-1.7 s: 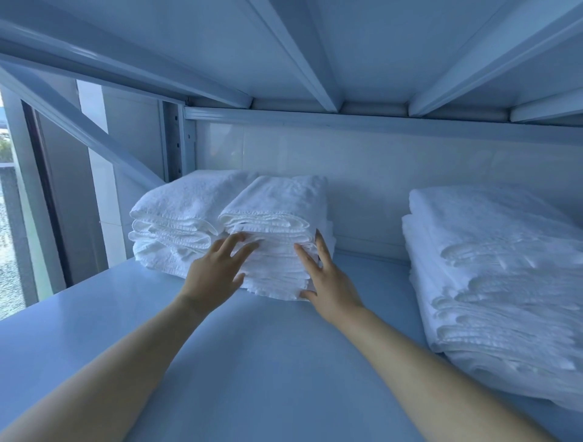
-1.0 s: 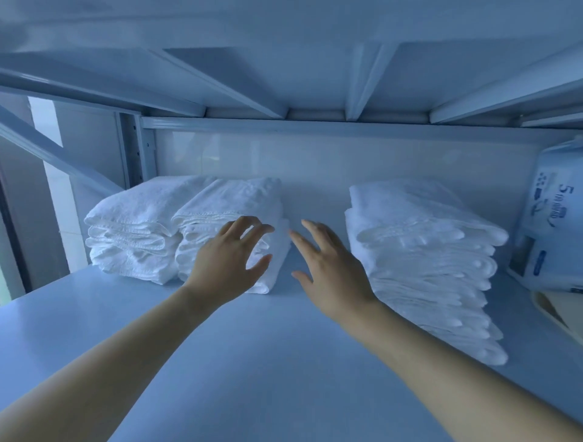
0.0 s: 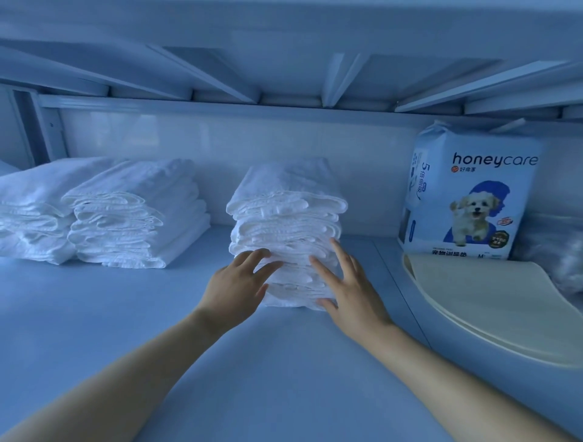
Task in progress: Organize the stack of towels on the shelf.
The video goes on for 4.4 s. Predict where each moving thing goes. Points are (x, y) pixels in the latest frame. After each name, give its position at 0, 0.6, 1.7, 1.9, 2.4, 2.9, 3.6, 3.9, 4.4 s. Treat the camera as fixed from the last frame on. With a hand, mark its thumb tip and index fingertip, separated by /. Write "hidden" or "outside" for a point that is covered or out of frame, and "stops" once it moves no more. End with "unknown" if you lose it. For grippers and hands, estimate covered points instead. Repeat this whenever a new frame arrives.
tall stack of folded white towels: (288, 232) (287, 225) (286, 225) (284, 222) (250, 220) (243, 221) (227, 217) (206, 216) (204, 214)
left hand: (262, 295)/(275, 268) (269, 282)/(276, 260) (272, 279)/(283, 248) (250, 289)/(275, 258) (213, 273)/(240, 252) (210, 277)/(227, 266) (191, 269)/(216, 266) (176, 270)/(196, 259) (168, 269)/(207, 250)
right hand: (320, 296)/(311, 253) (321, 279)/(309, 235) (325, 283)/(308, 248) (327, 282)/(300, 247) (292, 270)/(260, 247) (292, 293)/(271, 266) (279, 265)/(248, 247) (255, 265)/(230, 248) (241, 267)/(217, 245)

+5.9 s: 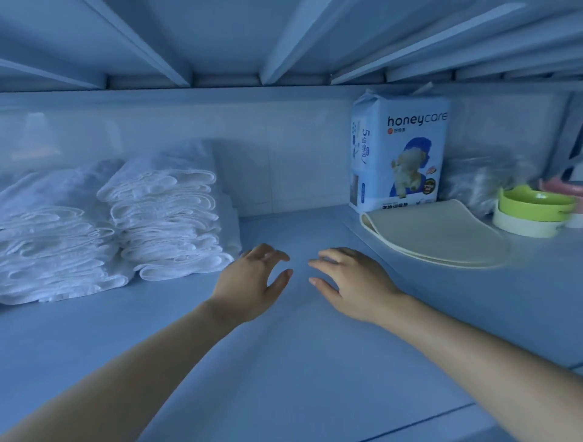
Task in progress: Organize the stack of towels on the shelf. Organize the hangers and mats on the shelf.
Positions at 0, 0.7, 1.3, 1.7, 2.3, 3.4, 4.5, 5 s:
left hand: (289, 268)/(290, 254) outside outside outside outside outside outside outside
right hand: (311, 275)/(309, 260) outside outside outside outside outside outside outside

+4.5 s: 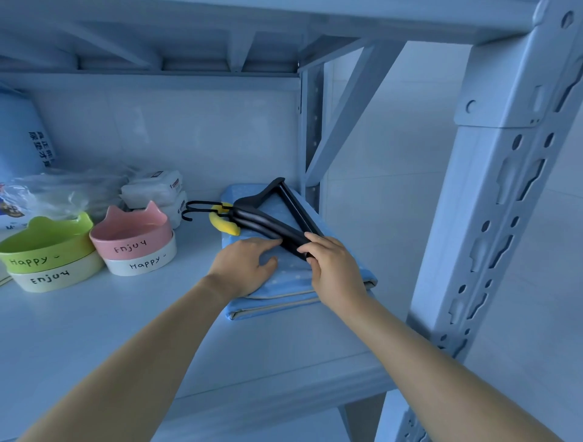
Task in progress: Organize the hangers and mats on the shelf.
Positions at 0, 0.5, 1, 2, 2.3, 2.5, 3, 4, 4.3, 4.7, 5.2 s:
bunch of black clothes hangers: (275, 223) (270, 227) (271, 226) (288, 218) (280, 216) (281, 216) (284, 216) (293, 229) stops
left hand: (274, 253)/(280, 234) (259, 255)/(264, 249) (264, 252)/(267, 238) (272, 223)/(286, 210) (272, 219)/(275, 206) (270, 222)/(275, 203) (272, 233)/(277, 213) (277, 295)/(266, 257) (274, 297)/(266, 257) stops
right hand: (318, 258)/(302, 250) (315, 257)/(297, 244) (316, 258)/(305, 244) (330, 253)/(309, 237) (313, 238)/(305, 235) (315, 241)/(305, 232) (316, 242)/(315, 223) (304, 276)/(307, 265) (296, 286)/(303, 267) (296, 288)/(302, 268) (305, 274)/(309, 261)

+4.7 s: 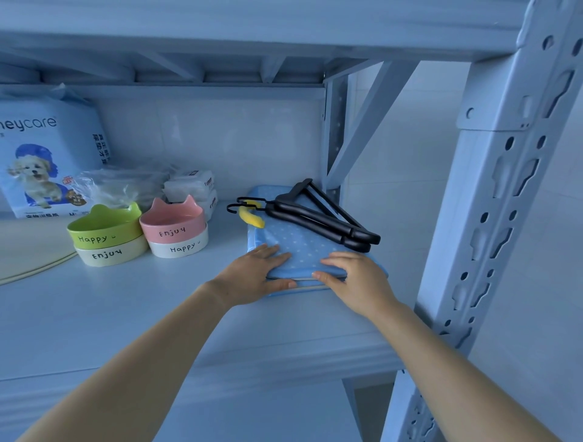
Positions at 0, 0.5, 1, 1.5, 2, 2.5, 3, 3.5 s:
bunch of black clothes hangers: (312, 219) (312, 219) (307, 213) (304, 208) (290, 205) (294, 204) stops
left hand: (293, 282)/(289, 249) (293, 284)/(290, 251) (266, 233)/(268, 228) (252, 205)/(247, 191) (245, 202)/(244, 192) (259, 203)/(259, 191) (256, 202)/(262, 197) (262, 205)/(264, 198)
right hand: (313, 274)/(320, 258) (323, 262)/(326, 251) (315, 222)/(317, 213) (309, 212)/(319, 217) (292, 208)/(297, 216) (289, 209)/(299, 209) (294, 211)/(305, 206) (292, 209)/(298, 200)

